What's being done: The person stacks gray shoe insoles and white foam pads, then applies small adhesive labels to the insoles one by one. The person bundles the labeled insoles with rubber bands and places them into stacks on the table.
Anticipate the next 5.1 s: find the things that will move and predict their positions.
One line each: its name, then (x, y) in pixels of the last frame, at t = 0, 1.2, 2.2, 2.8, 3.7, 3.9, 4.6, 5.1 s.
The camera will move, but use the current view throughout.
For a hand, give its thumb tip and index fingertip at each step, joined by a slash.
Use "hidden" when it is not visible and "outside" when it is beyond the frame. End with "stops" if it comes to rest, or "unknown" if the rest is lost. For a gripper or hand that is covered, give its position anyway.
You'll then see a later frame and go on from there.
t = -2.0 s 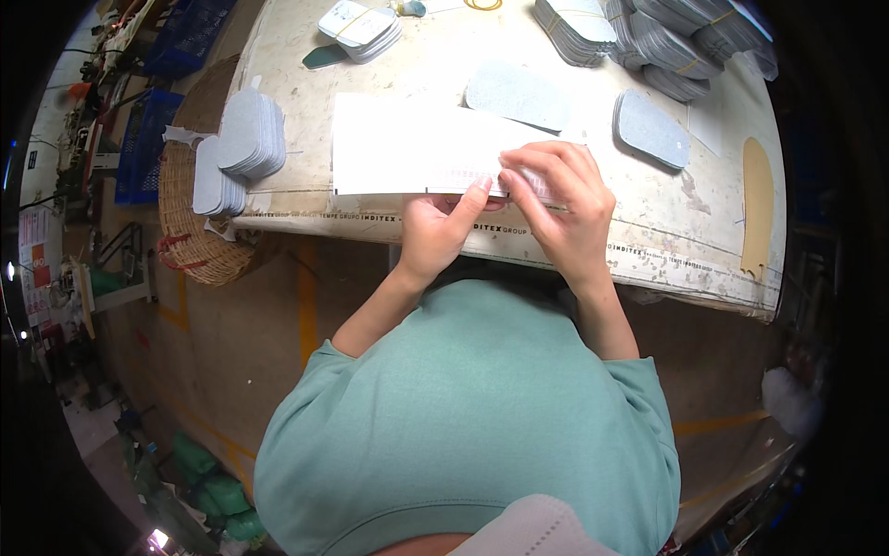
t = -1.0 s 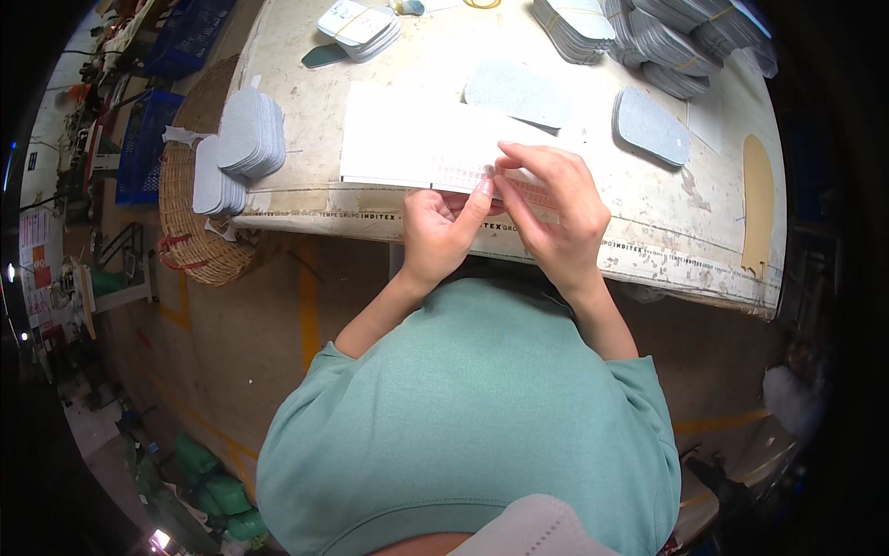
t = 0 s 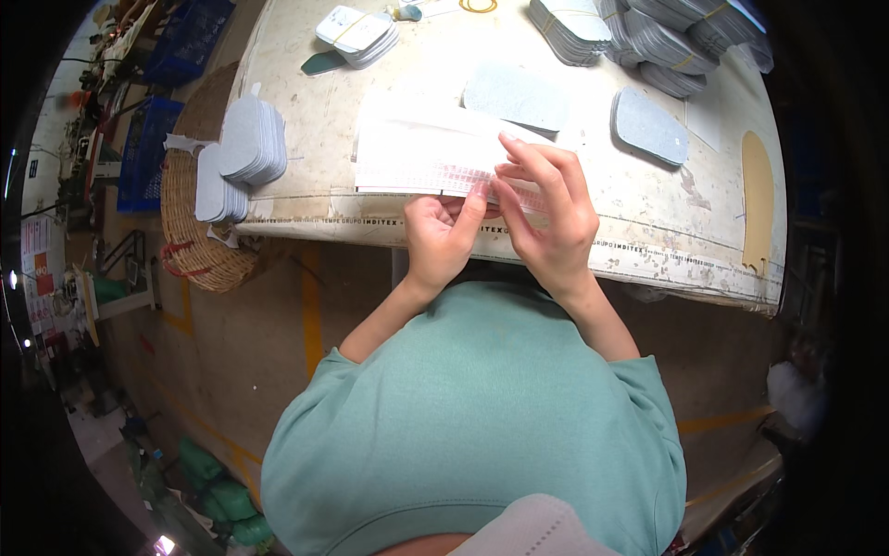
white label sheet: (465, 153) (478, 162) (517, 193) stops
left hand: (478, 188)/(488, 174) (482, 187)/(494, 182) (524, 133)/(536, 86) (520, 116)/(538, 78) (521, 112)/(533, 73) (524, 125)/(535, 78) (523, 116)/(536, 82) (524, 124)/(544, 88)
right hand: (499, 183)/(505, 138) (502, 185)/(497, 126) (549, 105)/(556, 104) (562, 91)/(571, 79) (553, 101)/(543, 61) (572, 88)/(568, 50) (574, 94)/(573, 49) (571, 93)/(566, 43)

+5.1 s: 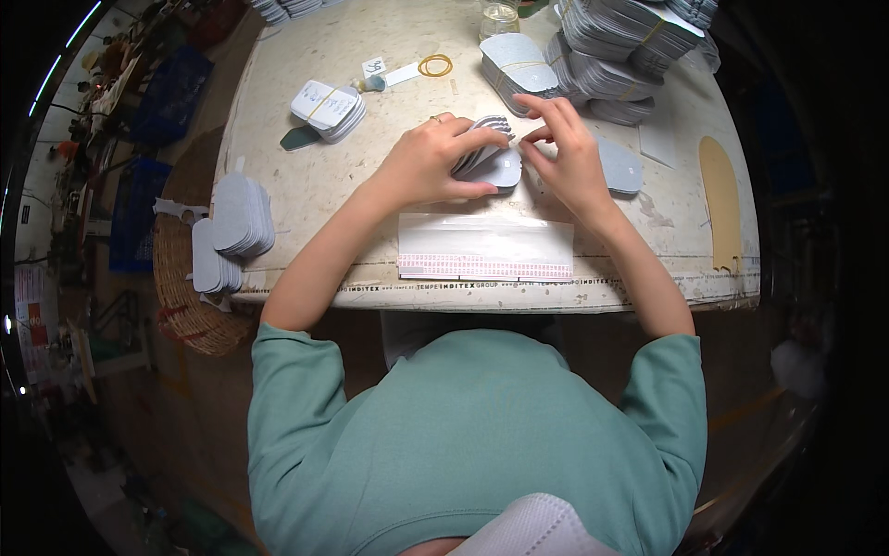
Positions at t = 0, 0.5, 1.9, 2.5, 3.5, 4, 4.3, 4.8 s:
small batch of gray insoles: hidden hidden hidden hidden hidden (482, 154) (502, 152) (617, 153)
left hand: (486, 181)/(501, 145) (486, 186)/(502, 148) (492, 193)/(503, 154) (492, 194)/(503, 154) (483, 181)/(499, 153) (481, 173)/(495, 117) (462, 138)/(469, 111) (423, 275)/(440, 271)
right hand: (527, 144)/(516, 98) (521, 153)/(511, 107) (520, 170)/(512, 124) (520, 168)/(512, 116) (513, 160)/(508, 96) (517, 126)/(502, 115) (535, 133)/(521, 112) (650, 157)/(650, 140)

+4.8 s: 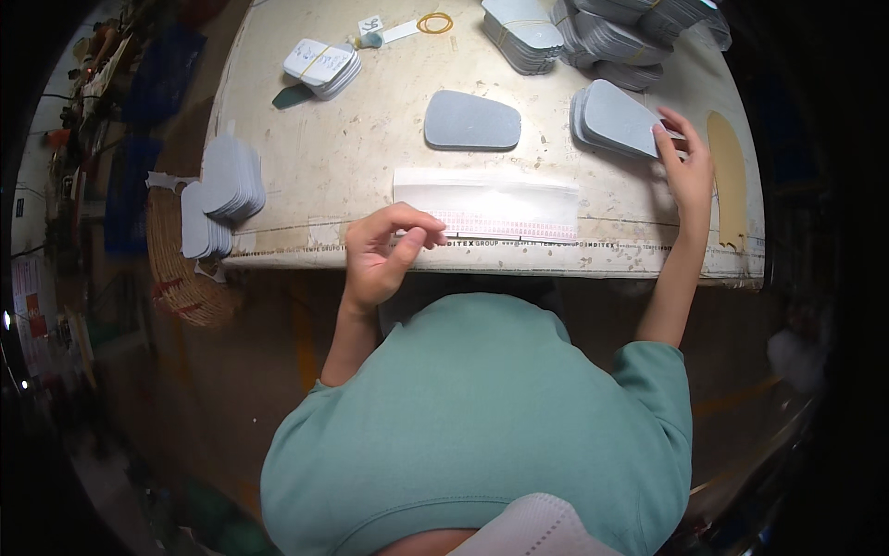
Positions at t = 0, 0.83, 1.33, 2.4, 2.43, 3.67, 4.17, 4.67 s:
white label sheet: (486, 204) (464, 184) (462, 181) (459, 184) (461, 184) (475, 200) (487, 200) (487, 200)
left hand: (419, 231)/(437, 226) (475, 238)/(479, 197) (455, 207)/(466, 195) (437, 208)/(451, 196) (436, 209)/(451, 195) (418, 214)/(424, 240) (463, 140)/(468, 115) (480, 148)/(496, 108)
right hand: (658, 123)/(657, 107) (560, 159)/(550, 149) (485, 200)/(482, 182) (461, 206)/(451, 175) (460, 207)/(449, 175) (489, 177)/(495, 122) (523, 115)/(527, 110) (517, 115)/(521, 111)

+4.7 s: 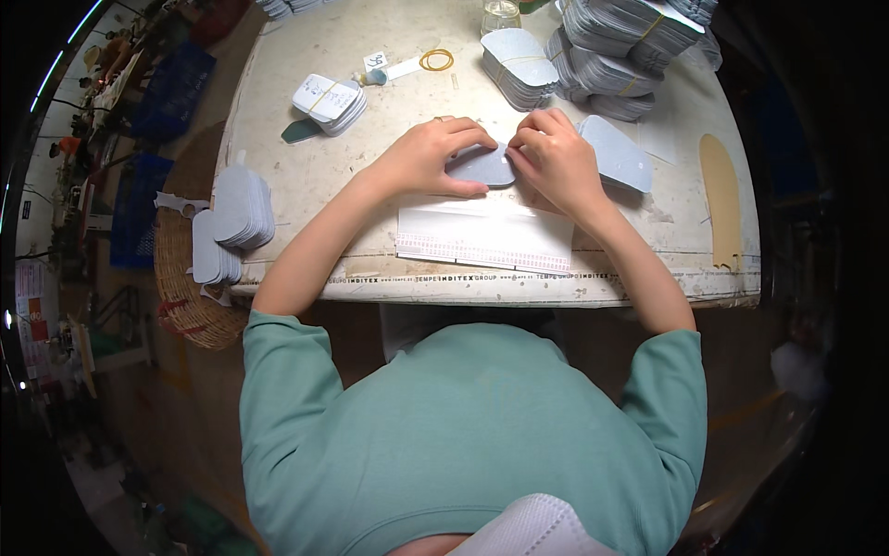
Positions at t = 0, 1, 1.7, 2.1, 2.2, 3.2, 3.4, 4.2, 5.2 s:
gray insole bundle: (615, 157) (615, 157) (615, 157) (615, 157) (615, 157) (584, 165) (493, 142) (441, 124) (442, 126)
left hand: (480, 185)/(494, 145) (482, 187)/(489, 147) (481, 190)/(492, 152) (483, 197)/(502, 129) (478, 197)/(502, 131) (438, 97)/(443, 94) (438, 96)/(447, 89) (453, 149)/(416, 80) (446, 154)/(422, 95)
right hand: (514, 152)/(518, 147) (509, 162)/(502, 139) (513, 146)/(503, 117) (502, 145)/(499, 123) (499, 148)/(496, 120) (575, 183)/(585, 137) (501, 169)/(501, 113) (488, 92)/(475, 80) (428, 58)/(434, 51)

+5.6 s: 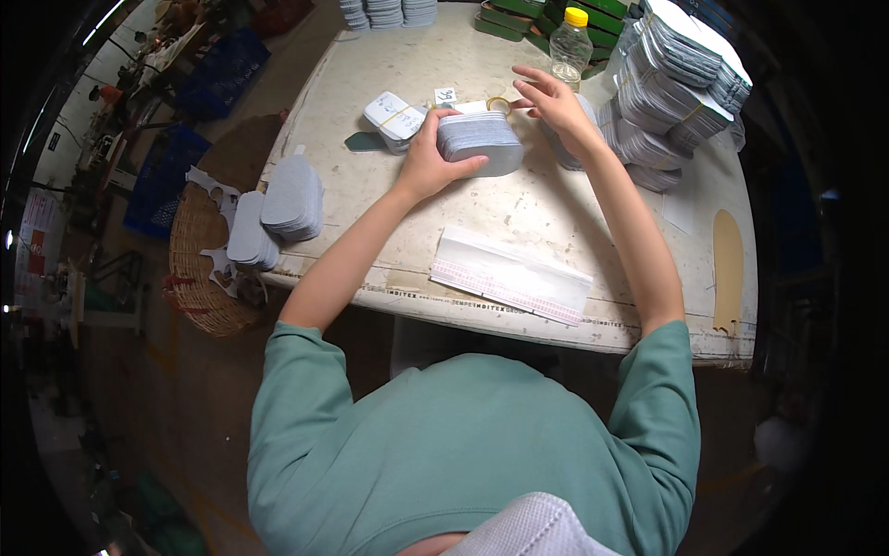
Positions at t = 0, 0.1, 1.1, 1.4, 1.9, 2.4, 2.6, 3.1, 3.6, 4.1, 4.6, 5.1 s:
gray insole bundle: (481, 143) (480, 143) (489, 96) (481, 103) (440, 94) (489, 116) (503, 143) (530, 154) (643, 191) stops
yellow rubber band: (517, 107) (526, 112) (552, 88) (539, 126) (441, 93) (476, 120) (529, 131) (532, 151) (648, 184) hidden hidden hidden
left hand: (485, 163)/(457, 117) (485, 160)/(454, 113) (466, 103)/(484, 95) (447, 105)/(480, 100) (417, 89)/(438, 94) (454, 115)/(484, 109) (500, 151)/(493, 127) (507, 148)/(506, 124) (469, 123)/(484, 119) (323, 146)/(310, 115) (308, 177)/(300, 176) (318, 190)/(319, 169)
right hand: (519, 83)/(515, 73) (526, 81)/(515, 81) (560, 77)/(544, 67) (568, 114)/(506, 73) (552, 137)/(483, 123) (557, 96)/(505, 69) (512, 144)/(510, 111) (561, 139)/(556, 111) (673, 187)/(661, 189) (675, 190)/(677, 177) (603, 222)/(602, 201) (593, 225)/(590, 205)

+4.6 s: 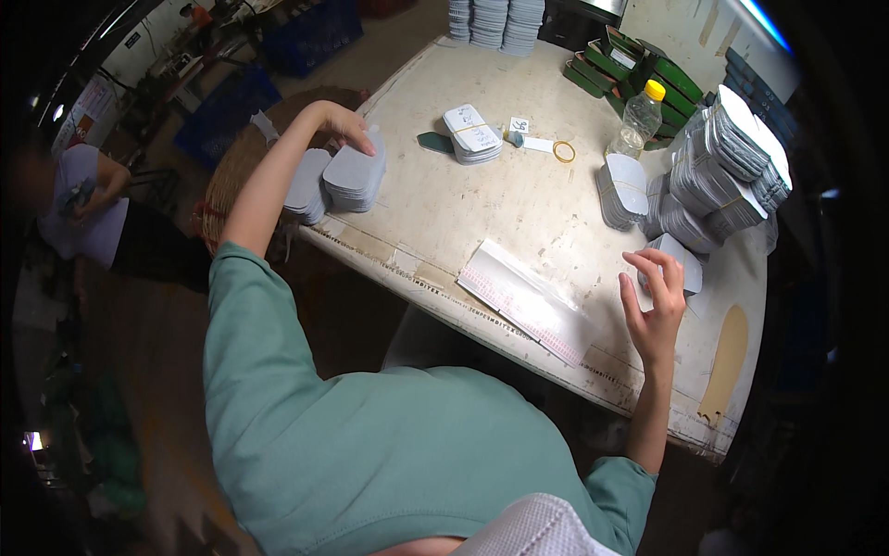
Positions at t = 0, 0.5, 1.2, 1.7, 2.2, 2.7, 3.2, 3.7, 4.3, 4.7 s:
white label sheet: (525, 300) (525, 300) (525, 300) (525, 300) (525, 300) (525, 300) (551, 283) (555, 300) stops
thick gray insole stack: (356, 172) (361, 174) (618, 189) (563, 214) (567, 204) (568, 219) stops
left hand: (374, 156)/(364, 154) (380, 170)/(385, 152) (591, 181)/(606, 146) (539, 226)/(558, 168) (560, 181)/(554, 144) (470, 280)/(477, 280) (507, 328)/(520, 298) (508, 297)/(517, 291) stops
right hand: (626, 279)/(631, 259) (616, 279)/(619, 259) (623, 189)/(632, 167) (575, 244)/(602, 188) (591, 208)/(612, 176) (577, 278)/(586, 266) (605, 284)/(600, 277) (534, 306)/(535, 291) (525, 305)/(531, 297) (530, 304)/(536, 291)

